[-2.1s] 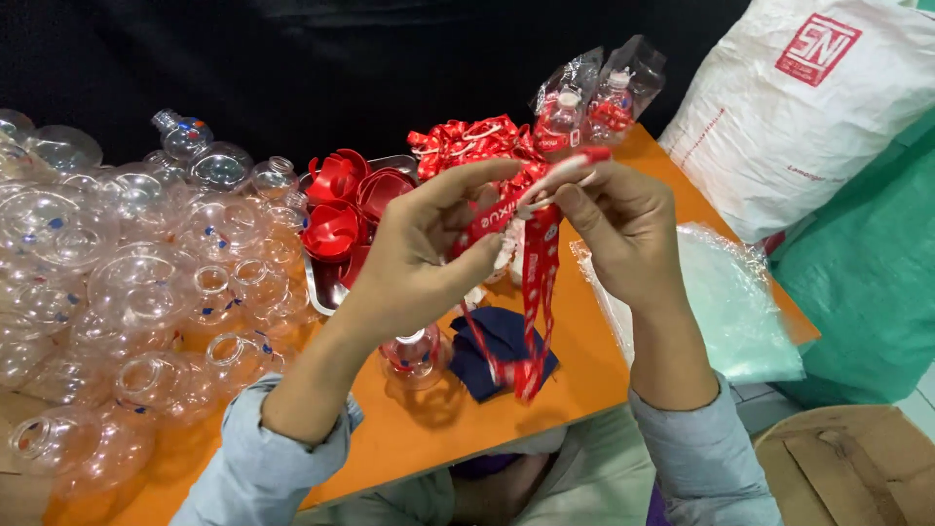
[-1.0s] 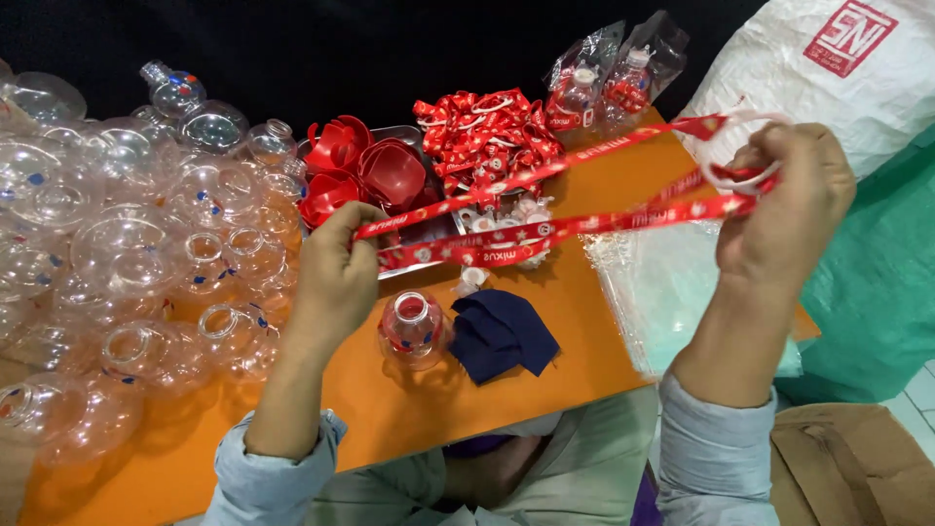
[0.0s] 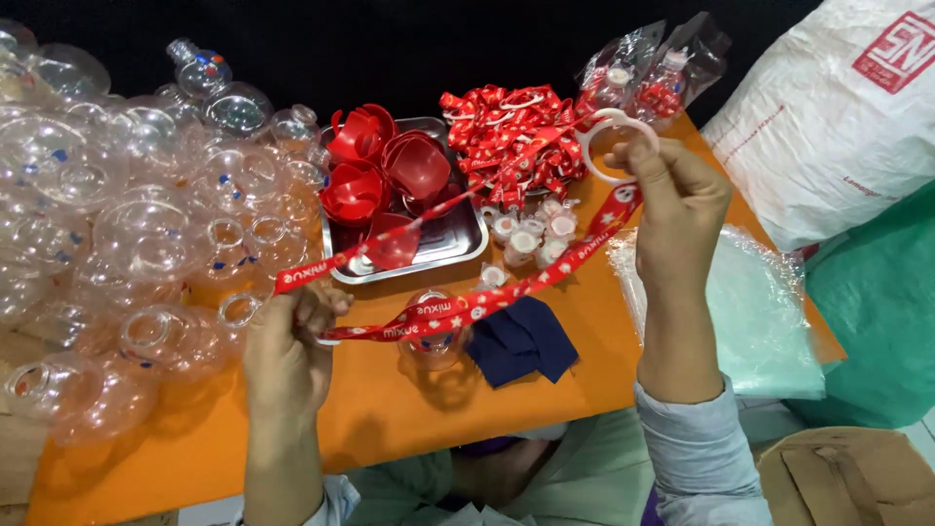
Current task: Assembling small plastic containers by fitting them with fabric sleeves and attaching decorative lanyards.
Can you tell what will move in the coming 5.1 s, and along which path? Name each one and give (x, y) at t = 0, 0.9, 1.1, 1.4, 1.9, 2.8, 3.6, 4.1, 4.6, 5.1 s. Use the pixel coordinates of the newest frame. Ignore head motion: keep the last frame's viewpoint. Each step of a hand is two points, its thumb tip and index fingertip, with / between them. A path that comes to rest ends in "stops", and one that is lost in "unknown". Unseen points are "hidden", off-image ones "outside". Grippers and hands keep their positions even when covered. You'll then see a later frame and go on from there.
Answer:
red lanyard with white ring: (489, 270) (438, 288) (441, 288) (459, 284) (512, 267) (504, 274) (473, 275) (474, 295) (467, 328) (445, 310)
left hand: (298, 281)/(303, 325) (307, 354)/(293, 291) (372, 337)/(349, 265) (393, 320)/(370, 253) (367, 327)/(364, 294) (333, 362)/(341, 352) (326, 393)/(333, 363) (391, 406)/(391, 383) (431, 272)/(443, 296) (388, 247)/(403, 276)
right hand: (631, 140)/(615, 152) (513, 189)/(498, 159) (486, 225)/(476, 178) (508, 217)/(500, 174) (627, 152)/(603, 144) (599, 155)/(576, 150) (581, 154)/(561, 152) (524, 203)/(509, 207) (466, 280)/(442, 239) (474, 291)/(460, 286)

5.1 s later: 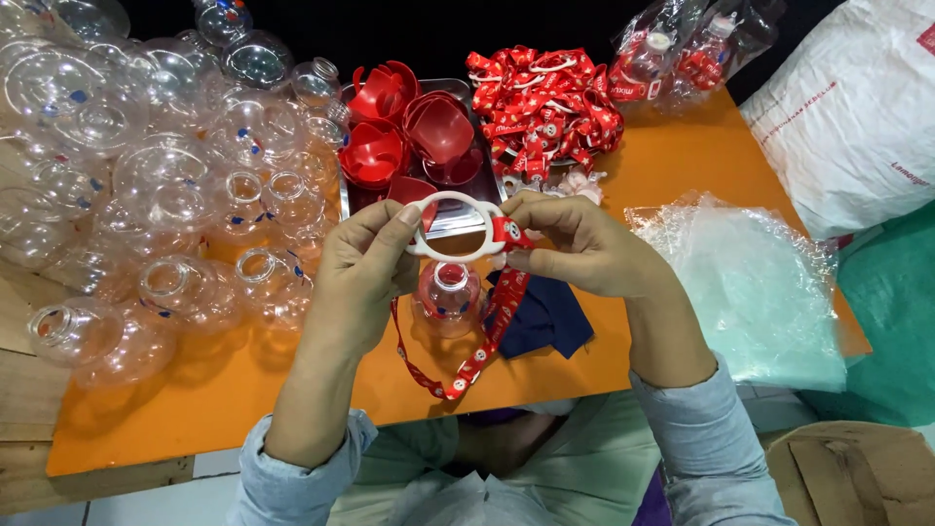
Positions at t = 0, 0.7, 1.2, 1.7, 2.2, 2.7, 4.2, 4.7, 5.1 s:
red lanyard with white ring: (470, 278) (475, 259) (471, 238) (433, 194) (377, 166) (367, 191) (477, 302) (463, 323) (452, 331)
left hand: (414, 208)/(428, 240) (421, 182)/(440, 214) (408, 160)/(415, 195) (318, 111)/(340, 168) (181, 86)/(255, 109) (209, 133)/(259, 83) (457, 261)/(479, 265) (448, 298)/(463, 302) (435, 303)/(443, 325)
right hand: (502, 259)/(488, 254) (508, 224)/(490, 227) (517, 217)/(500, 221) (520, 221)/(490, 227) (536, 223)/(532, 241) (538, 320)/(512, 285) (540, 270)/(516, 276) (501, 291)/(491, 297) (470, 300)/(464, 299)

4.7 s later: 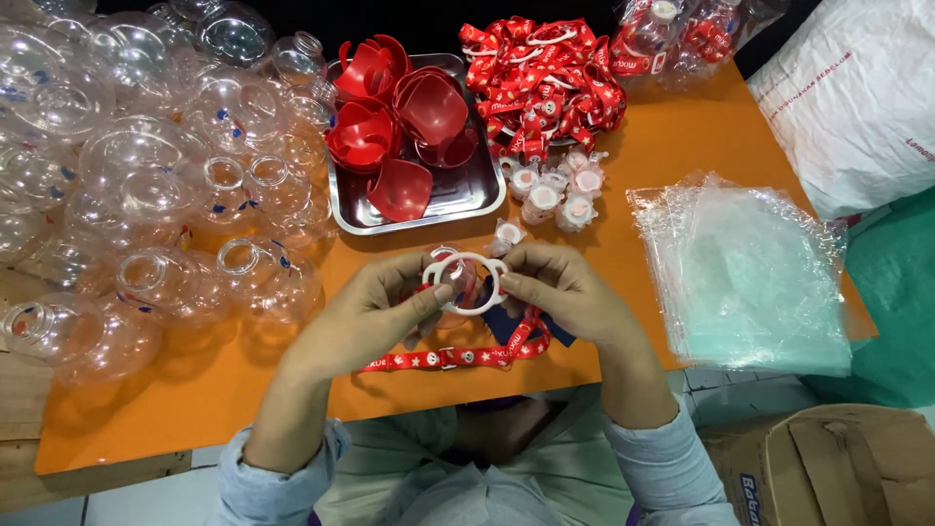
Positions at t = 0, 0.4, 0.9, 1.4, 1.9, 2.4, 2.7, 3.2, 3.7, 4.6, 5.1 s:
red lanyard with white ring: (465, 314) (454, 322) (443, 327) (439, 316) (437, 310) (437, 308) (439, 309) (440, 306) (443, 306) (442, 302) (444, 324)
clear plastic bottle with red sleeve: (453, 285) (453, 285) (453, 285) (453, 285) (441, 278) (446, 286) (446, 283) (445, 279) (446, 282) (427, 250) (427, 250)
left hand: (449, 289)/(465, 293) (435, 293)/(444, 316) (441, 287)/(439, 308) (430, 278)/(416, 295) (425, 272)/(430, 279) (417, 260)/(426, 278) (414, 255)/(416, 282) (418, 251)/(416, 278) (420, 257)/(418, 283) (430, 269)/(434, 272) (429, 303)/(441, 304)
right hand: (504, 280)/(494, 286) (472, 289)/(466, 288) (457, 294)/(468, 302) (456, 272)/(471, 284) (454, 260)/(466, 274) (463, 246)/(474, 263) (468, 246)/(475, 263) (472, 241)/(476, 257) (462, 249)/(468, 264) (451, 258)/(449, 267) (477, 287)/(469, 298)

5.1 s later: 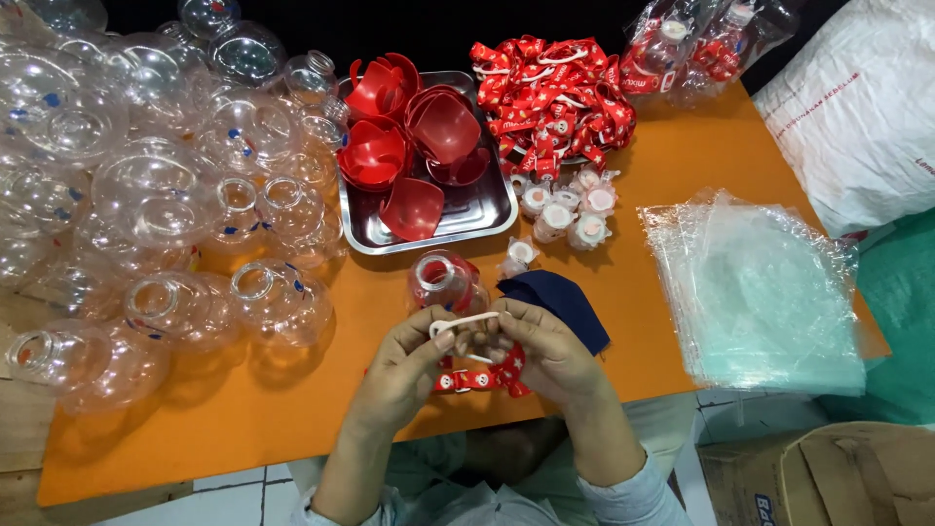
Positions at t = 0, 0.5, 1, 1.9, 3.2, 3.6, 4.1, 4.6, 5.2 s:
red lanyard with white ring: (466, 354) (464, 334) (458, 333) (452, 325) (456, 325) (455, 327) (452, 331) (451, 319) (442, 319)
clear plastic bottle with red sleeve: (444, 286) (444, 286) (458, 279) (456, 294) (460, 297) (457, 302) (452, 304) (455, 288) (440, 281)
left hand: (451, 333)/(463, 333) (465, 310)/(451, 322) (444, 283)/(442, 290) (435, 263)/(426, 283) (423, 261)/(434, 263) (424, 271)/(431, 256) (420, 284)/(433, 300) (424, 267)/(434, 277) (413, 271)/(425, 282)
right hand: (498, 315)/(490, 326) (483, 290)/(472, 295) (469, 279)/(480, 280) (475, 258)/(477, 275) (477, 255)/(474, 283) (483, 272)/(487, 301) (482, 284)/(485, 303) (464, 278)/(470, 289) (460, 273)/(462, 263)

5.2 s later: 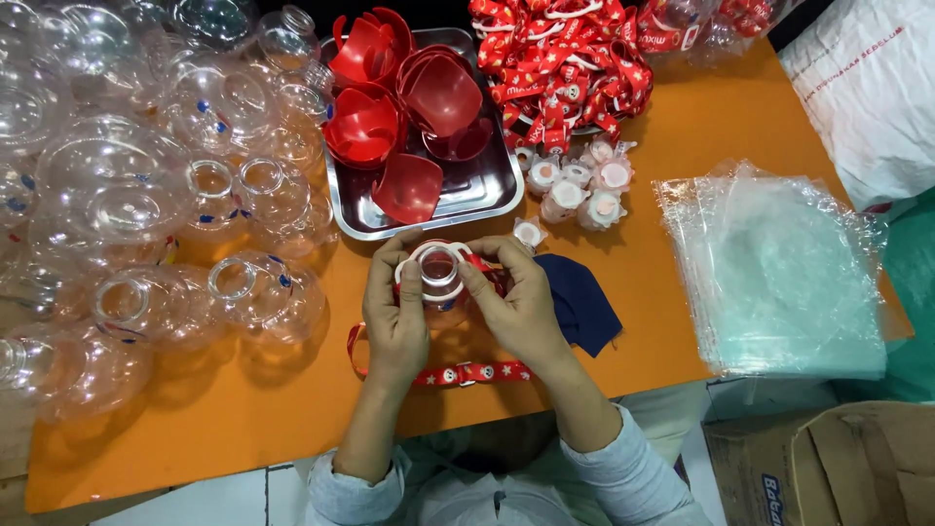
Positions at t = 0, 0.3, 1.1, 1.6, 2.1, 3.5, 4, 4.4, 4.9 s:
red lanyard with white ring: (443, 316) (442, 313) (443, 334) (447, 324) (453, 325) (472, 358) (471, 355) stops
clear plastic bottle with red sleeve: (440, 281) (445, 275) (441, 279) (448, 281) (457, 288) (484, 346) (490, 333) (492, 333) (483, 325)
left hand: (409, 264)/(422, 274) (417, 256)/(416, 264) (428, 301)/(419, 309) (426, 279)/(419, 296) (427, 277)/(425, 293) (448, 330)/(451, 313) (457, 314)/(454, 333) (462, 312)/(460, 331) (446, 291)/(447, 313)
right hand: (461, 264)/(463, 251) (464, 252)/(466, 245) (461, 291)/(474, 293) (473, 257)/(478, 269) (467, 258)/(475, 272) (506, 300)/(507, 312) (513, 287)/(515, 312) (512, 283)/(521, 304) (505, 279)/(512, 301)

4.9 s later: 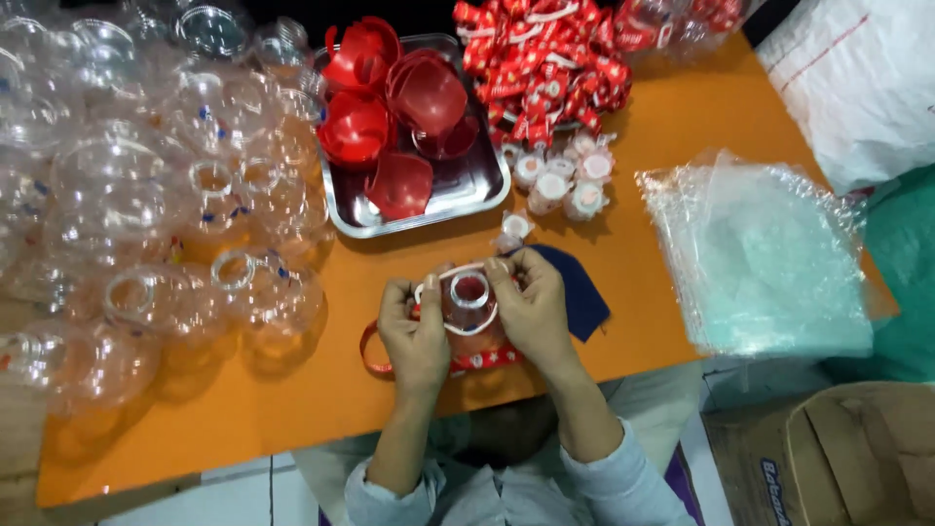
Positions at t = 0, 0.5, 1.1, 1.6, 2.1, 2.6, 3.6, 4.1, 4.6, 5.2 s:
red lanyard with white ring: (457, 329) (463, 325) (467, 317) (466, 330) (466, 330) (465, 334) (463, 352) (448, 357) stops
clear plastic bottle with red sleeve: (469, 307) (468, 299) (467, 294) (467, 311) (466, 310) (464, 313) (461, 324) (458, 319) (463, 316) (463, 312)
left hand: (432, 275)/(434, 296) (431, 268)/(430, 290) (430, 263)/(426, 286) (431, 273)/(425, 294) (434, 271)/(430, 293) (429, 275)/(430, 298) (421, 293)/(434, 333) (422, 330)/(420, 346) (418, 313)/(423, 336) (428, 331)/(411, 308)
right hand: (489, 262)/(496, 284) (489, 258)/(499, 282) (493, 255)/(502, 278) (489, 266)/(493, 291) (494, 267)/(492, 289) (495, 275)/(504, 305) (494, 319)/(498, 320) (451, 367)/(464, 274) (450, 364)/(450, 273) (462, 363)/(470, 265)

